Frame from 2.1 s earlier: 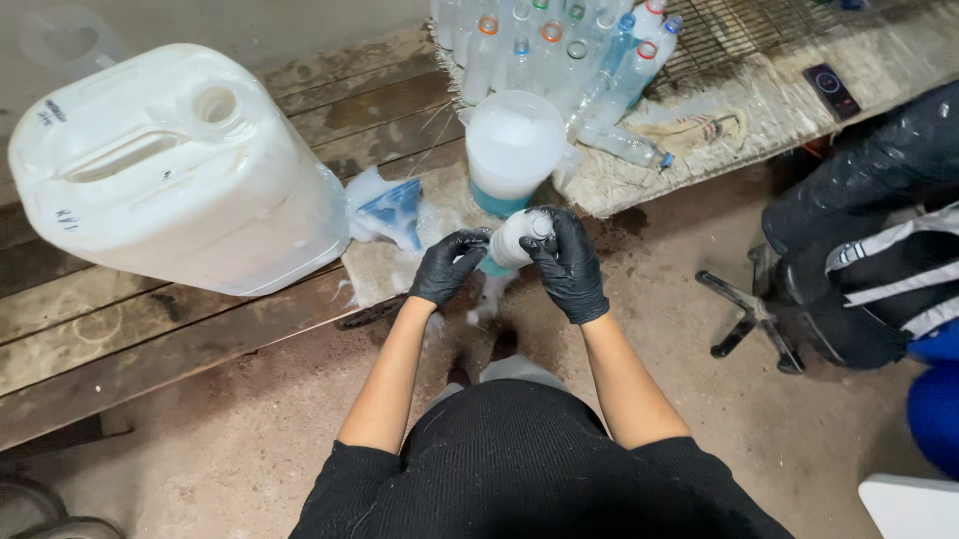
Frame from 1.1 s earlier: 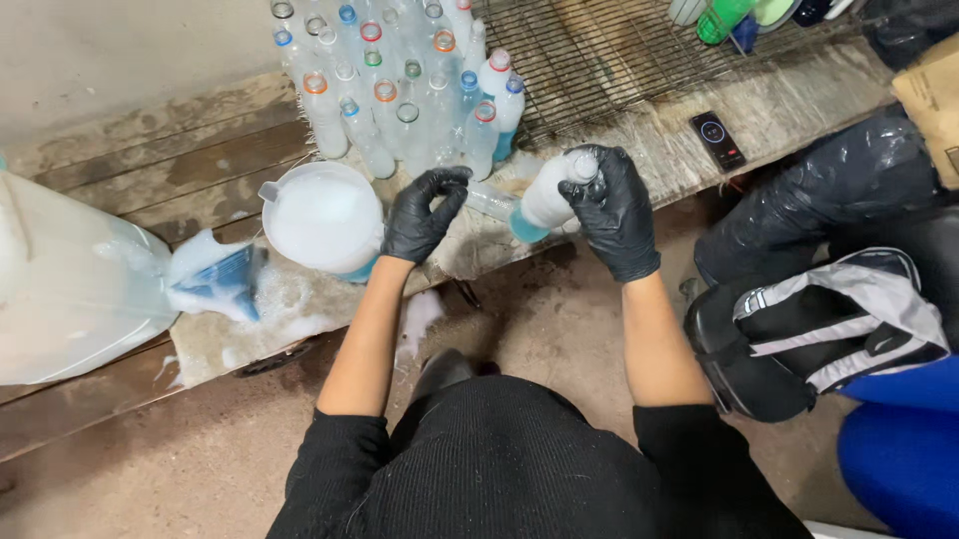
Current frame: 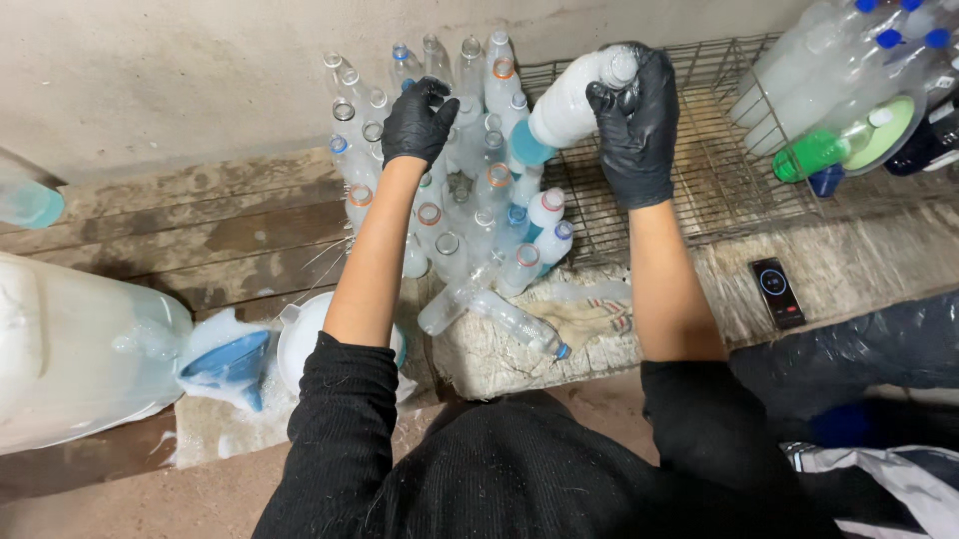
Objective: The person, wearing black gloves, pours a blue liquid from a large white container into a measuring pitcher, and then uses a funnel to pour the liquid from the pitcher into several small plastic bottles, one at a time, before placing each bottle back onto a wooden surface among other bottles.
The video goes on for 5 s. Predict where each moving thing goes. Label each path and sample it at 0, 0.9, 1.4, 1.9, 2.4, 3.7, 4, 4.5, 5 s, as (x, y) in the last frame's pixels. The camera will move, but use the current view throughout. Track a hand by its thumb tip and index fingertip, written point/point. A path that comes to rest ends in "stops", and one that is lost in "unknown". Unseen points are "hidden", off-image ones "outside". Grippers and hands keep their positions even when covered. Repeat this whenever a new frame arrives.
foamy bottle of blue liquid: (568, 106) (534, 2) outside (489, 16) (474, 67) stops
clear bottle with foamy base: (470, 72) (470, 72) (469, 55) outside (419, 4) (305, 155) (330, 156) (258, 190) (176, 229)
left hand: (454, 106)/(449, 93) (474, 69)/(472, 55) (458, 45)/(448, 37) outside (399, 20)/(397, 6) (294, 147)/(283, 137) (320, 152)/(316, 143) (351, 106)/(337, 81) (476, 122)/(465, 102)
right hand: (597, 85)/(617, 55) outside outside outside (474, 26)/(472, 2) (472, 26)/(473, 0) (468, 23)/outside (470, 26)/outside (480, 24)/outside

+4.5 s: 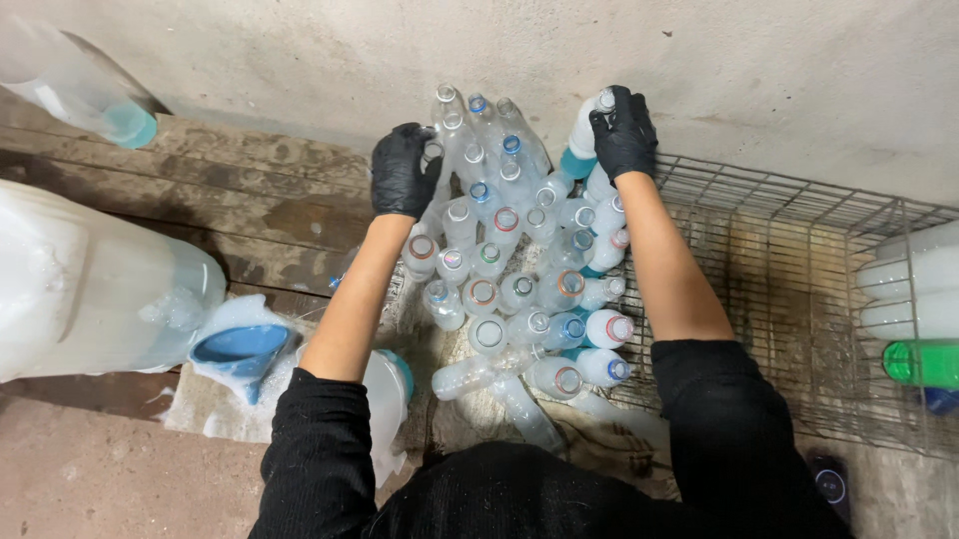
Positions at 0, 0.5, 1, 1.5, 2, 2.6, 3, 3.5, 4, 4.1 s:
clear bottle with foamy base: (324, 194) (235, 206) stops
small clear plastic bottle: hidden hidden (560, 174) (563, 174) (556, 167) (487, 209) (414, 327) (509, 496) outside outside
left hand: (439, 162)/(434, 135) (564, 204)/(561, 178) (570, 182)/(571, 155) (566, 168)/(576, 148) (553, 162)/(563, 141) (472, 176)/(470, 153) (399, 298)/(382, 289) outside outside outside
right hand: (596, 115)/(609, 88) (608, 117)/(619, 93) (600, 119)/(611, 94) (594, 130)/(598, 106) (596, 133)/(599, 97) (596, 217)/(606, 177) (590, 320)/(603, 289) (504, 474)/(544, 413) outside/(491, 525) outside/(481, 530)

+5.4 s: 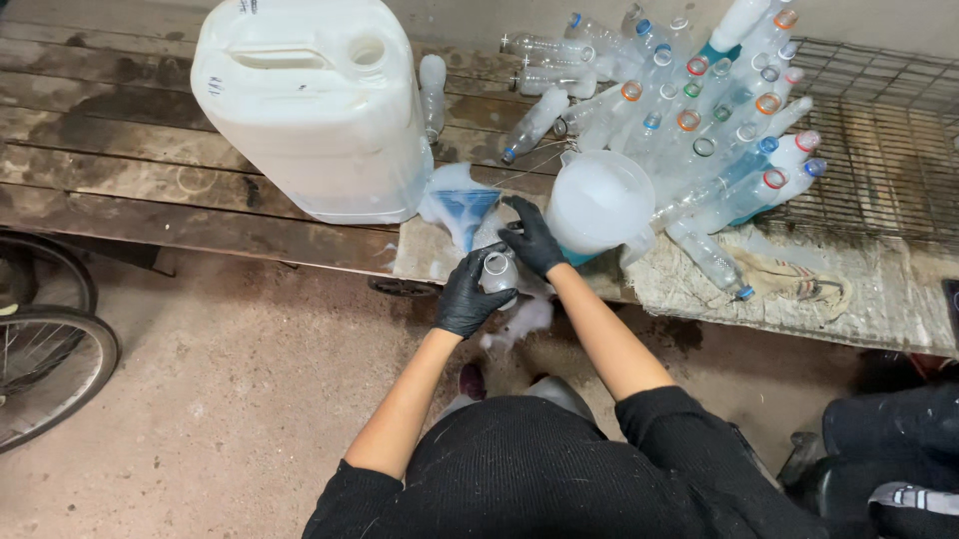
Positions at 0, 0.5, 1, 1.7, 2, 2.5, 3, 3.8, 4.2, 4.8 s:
blue plastic funnel: (466, 210) (475, 208) (517, 124) (537, 154) (535, 157) (525, 161) (515, 162) (506, 174) (506, 177) (529, 180)
translucent measuring pitcher: (599, 207) (599, 207) (599, 207) (599, 207) (599, 207) (599, 207) (602, 209) (596, 209) (639, 211) (674, 191)
small clear plastic bottle: (499, 275) (486, 267) (501, 235) (518, 220) (511, 225) (506, 236) stops
left hand: (517, 292)/(502, 243) (505, 284)/(490, 237) (519, 250)/(502, 211) (534, 229)/(511, 199) (514, 235)/(492, 201) (513, 210)/(503, 175) (513, 202)/(490, 186) (509, 217)/(477, 205) (504, 222)/(478, 209) (525, 226)/(501, 212)
right hand: (497, 232)/(503, 197) (486, 215)/(482, 197) (540, 164)/(538, 146) (561, 189)/(553, 183) (555, 199)/(550, 194) (536, 208)/(533, 197) (630, 231)/(662, 219) (621, 213)/(629, 227) (677, 216)/(701, 224) (729, 177)/(769, 156)

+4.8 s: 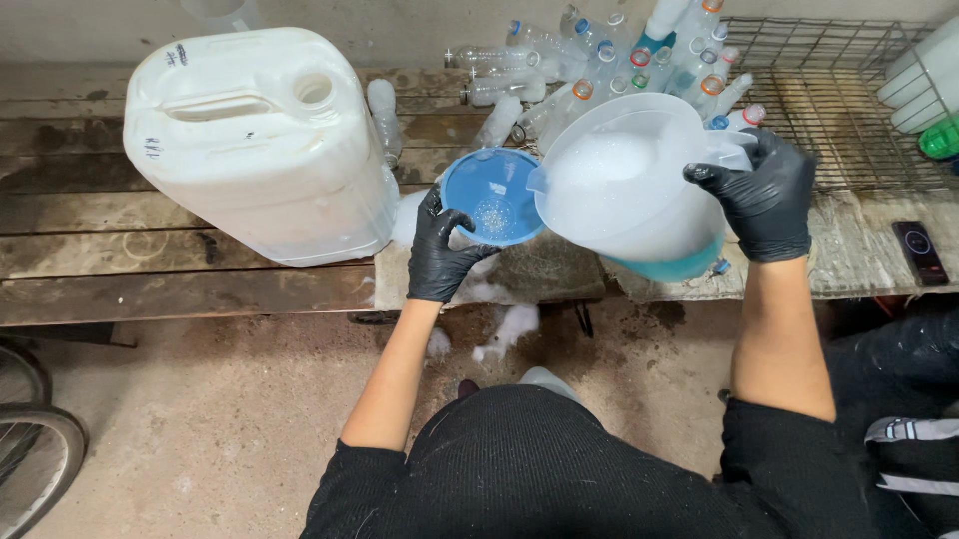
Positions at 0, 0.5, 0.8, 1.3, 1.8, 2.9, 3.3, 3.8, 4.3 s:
translucent measuring pitcher: (635, 186) (639, 184) (634, 184) (635, 182) (633, 180) (603, 189) (559, 195) (564, 208) (561, 208)
right hand: (687, 167)/(720, 141) (663, 160)/(698, 134) (661, 163)/(701, 138) (663, 160)/(701, 136) (662, 157)/(705, 140) (657, 174)/(666, 176) (587, 178)/(594, 194) (591, 218)/(596, 232) (577, 229)/(597, 215)

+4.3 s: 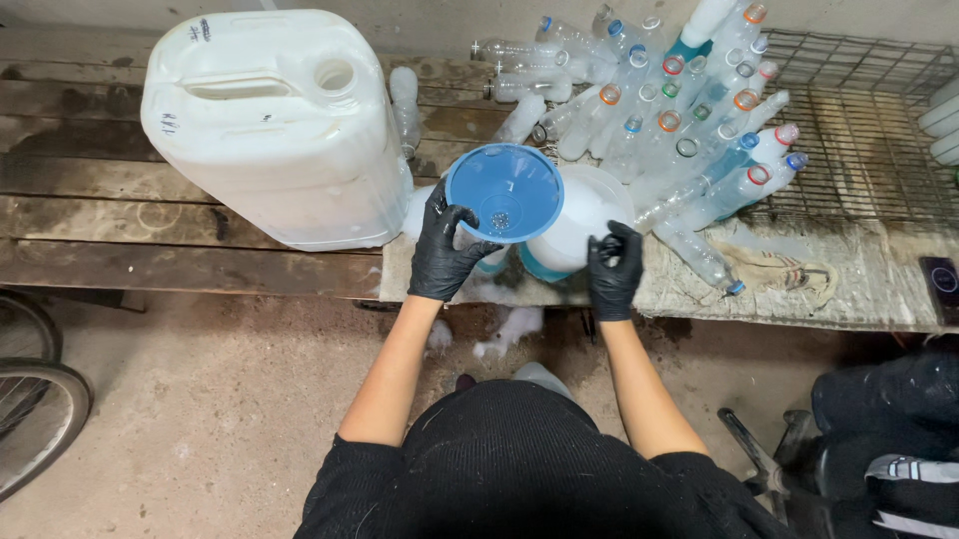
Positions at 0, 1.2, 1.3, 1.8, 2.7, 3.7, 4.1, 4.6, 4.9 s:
blue plastic funnel: (503, 193) (450, 229) stops
small clear plastic bottle: (491, 259) (503, 251) (506, 253) (588, 261) (860, 210) outside (725, 13) (696, 38) (696, 36)
left hand: (506, 239)/(476, 224) (466, 238)/(442, 230) (462, 237)/(442, 223) (538, 239)/(536, 223) (787, 212)/(782, 193) (739, 20)/outside (699, 48)/(690, 26) (698, 76)/(700, 59) (703, 88)/(712, 71)
right hand: (593, 237)/(616, 225) (502, 250)/(515, 224) (506, 251)/(518, 225) (579, 267)/(598, 238) (809, 203)/(836, 170) outside (719, 19)/outside (695, 39)/(703, 17) (697, 35)/(705, 11)

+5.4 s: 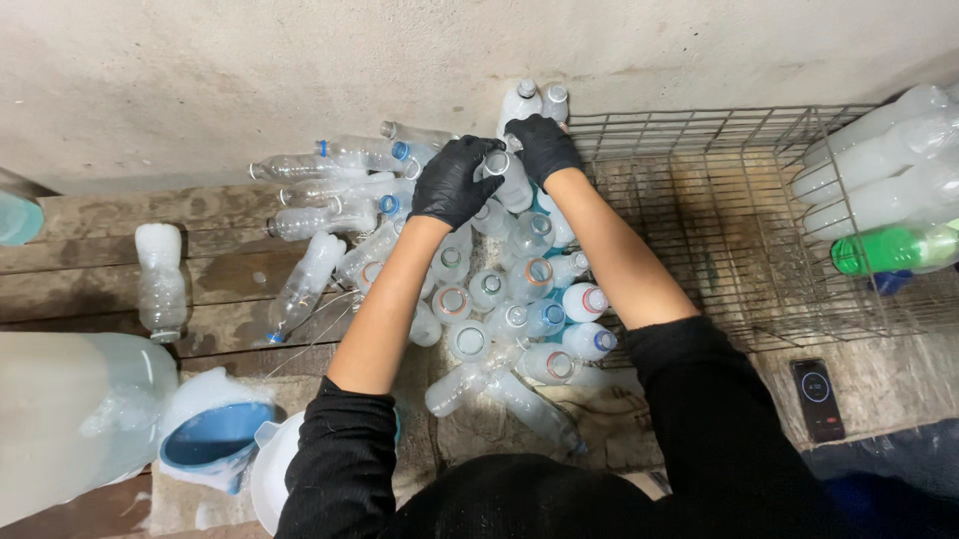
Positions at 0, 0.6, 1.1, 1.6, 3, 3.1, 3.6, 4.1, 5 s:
blue plastic funnel: (216, 437) (216, 437) (216, 437) (216, 437) (216, 437) (216, 437) (229, 451) (235, 428) (198, 521)
clear bottle with white neck ring: (506, 180) (501, 168) (493, 208) (525, 484) outside outside outside outside (270, 481)
left hand: (499, 181)/(498, 147) (501, 166)/(491, 133) (474, 217)/(480, 172) (523, 487)/(526, 458) outside outside outside outside (279, 476)/(260, 443)
right hand: (520, 148)/(509, 130) (527, 156)/(512, 123) (569, 206)/(549, 173) (567, 400)/(565, 360) outside outside/(266, 510) (219, 483)/(232, 437) (246, 476)/(247, 461) outside

